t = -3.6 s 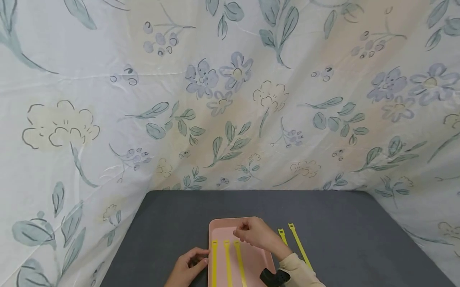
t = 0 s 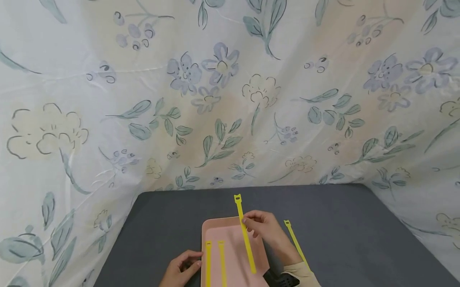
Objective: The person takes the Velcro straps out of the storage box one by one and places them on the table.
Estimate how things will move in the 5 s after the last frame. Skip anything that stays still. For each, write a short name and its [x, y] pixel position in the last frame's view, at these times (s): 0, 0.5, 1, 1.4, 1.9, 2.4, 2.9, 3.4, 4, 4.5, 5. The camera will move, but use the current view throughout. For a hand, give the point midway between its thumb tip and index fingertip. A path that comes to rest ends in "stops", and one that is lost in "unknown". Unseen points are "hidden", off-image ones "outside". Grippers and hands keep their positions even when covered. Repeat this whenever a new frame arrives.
yellow Velcro strap: [246, 234] [263, 224] [283, 213] [302, 215] [316, 215] [316, 222] [314, 231] [310, 237] [308, 242] [309, 243] [310, 248]
right hand: [243, 220] [261, 210] [284, 203] [298, 199] [315, 200] [316, 210] [312, 222] [309, 230] [309, 238] [309, 239] [310, 212]

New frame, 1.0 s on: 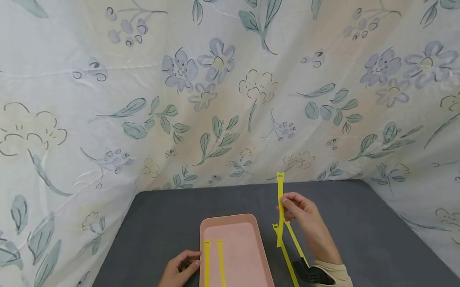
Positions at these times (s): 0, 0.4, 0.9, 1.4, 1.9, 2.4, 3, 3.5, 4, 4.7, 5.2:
yellow Velcro strap: [281, 210] [299, 212] [314, 212] [315, 218] [312, 228] [309, 234] [307, 239] [307, 240] [309, 245] stops
right hand: [282, 200] [296, 196] [313, 197] [314, 206] [311, 219] [308, 227] [308, 235] [308, 236] [309, 209] [280, 200] [252, 206]

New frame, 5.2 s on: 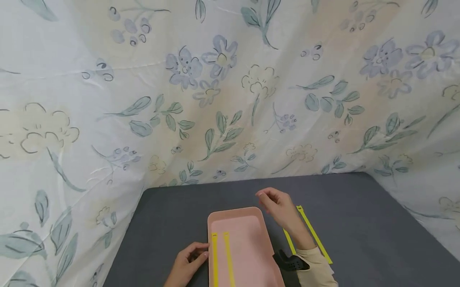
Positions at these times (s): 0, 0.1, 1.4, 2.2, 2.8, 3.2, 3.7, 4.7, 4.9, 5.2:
yellow Velcro strap: [229, 259] [229, 259] [229, 259] [228, 260] [229, 260] [233, 258] [236, 255] [240, 229] [247, 229] [253, 221]
right hand: [258, 197] [253, 200] [226, 251] [223, 253] [229, 257] [232, 257] [233, 252] [238, 217] [241, 212] [246, 206]

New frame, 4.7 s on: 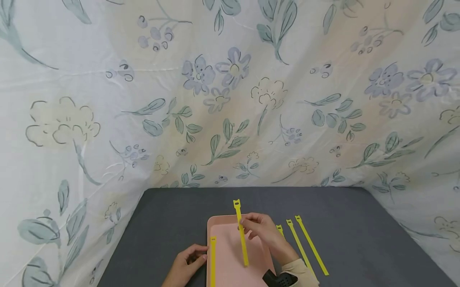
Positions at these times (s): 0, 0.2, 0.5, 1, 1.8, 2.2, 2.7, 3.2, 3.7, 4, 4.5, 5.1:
yellow Velcro strap: [242, 234] [249, 234] [254, 228] [263, 217] [279, 201] [290, 196] [310, 202] [322, 212] [324, 222] [323, 227] [325, 237] [322, 239]
right hand: [241, 222] [244, 217] [249, 211] [258, 200] [274, 184] [285, 181] [303, 186] [315, 197] [319, 209] [319, 217] [322, 229] [319, 231]

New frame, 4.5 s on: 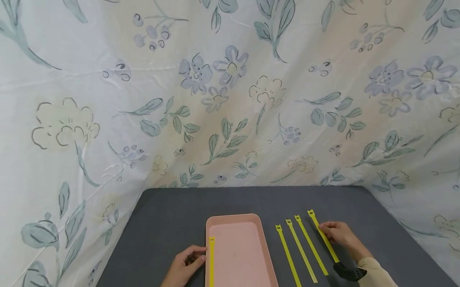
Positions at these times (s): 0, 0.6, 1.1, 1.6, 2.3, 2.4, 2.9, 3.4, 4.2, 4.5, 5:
right hand: [322, 229] [318, 230] [318, 230] [318, 231] [318, 231] [318, 230] [315, 206] [291, 188] [248, 192] [237, 204] [225, 222]

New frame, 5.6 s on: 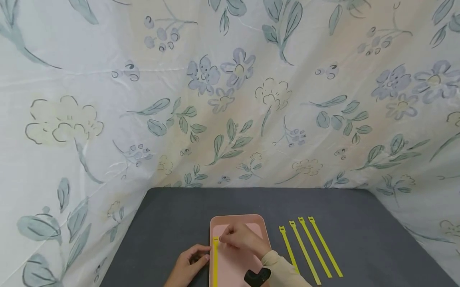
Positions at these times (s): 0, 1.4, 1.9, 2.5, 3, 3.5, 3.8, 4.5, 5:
yellow Velcro strap: [216, 263] [215, 263] [221, 262] [226, 263] [231, 264] [232, 259] [232, 253] [234, 233] [245, 221]
right hand: [223, 243] [219, 256] [223, 257] [225, 260] [228, 259] [227, 251] [226, 242] [232, 221] [245, 208]

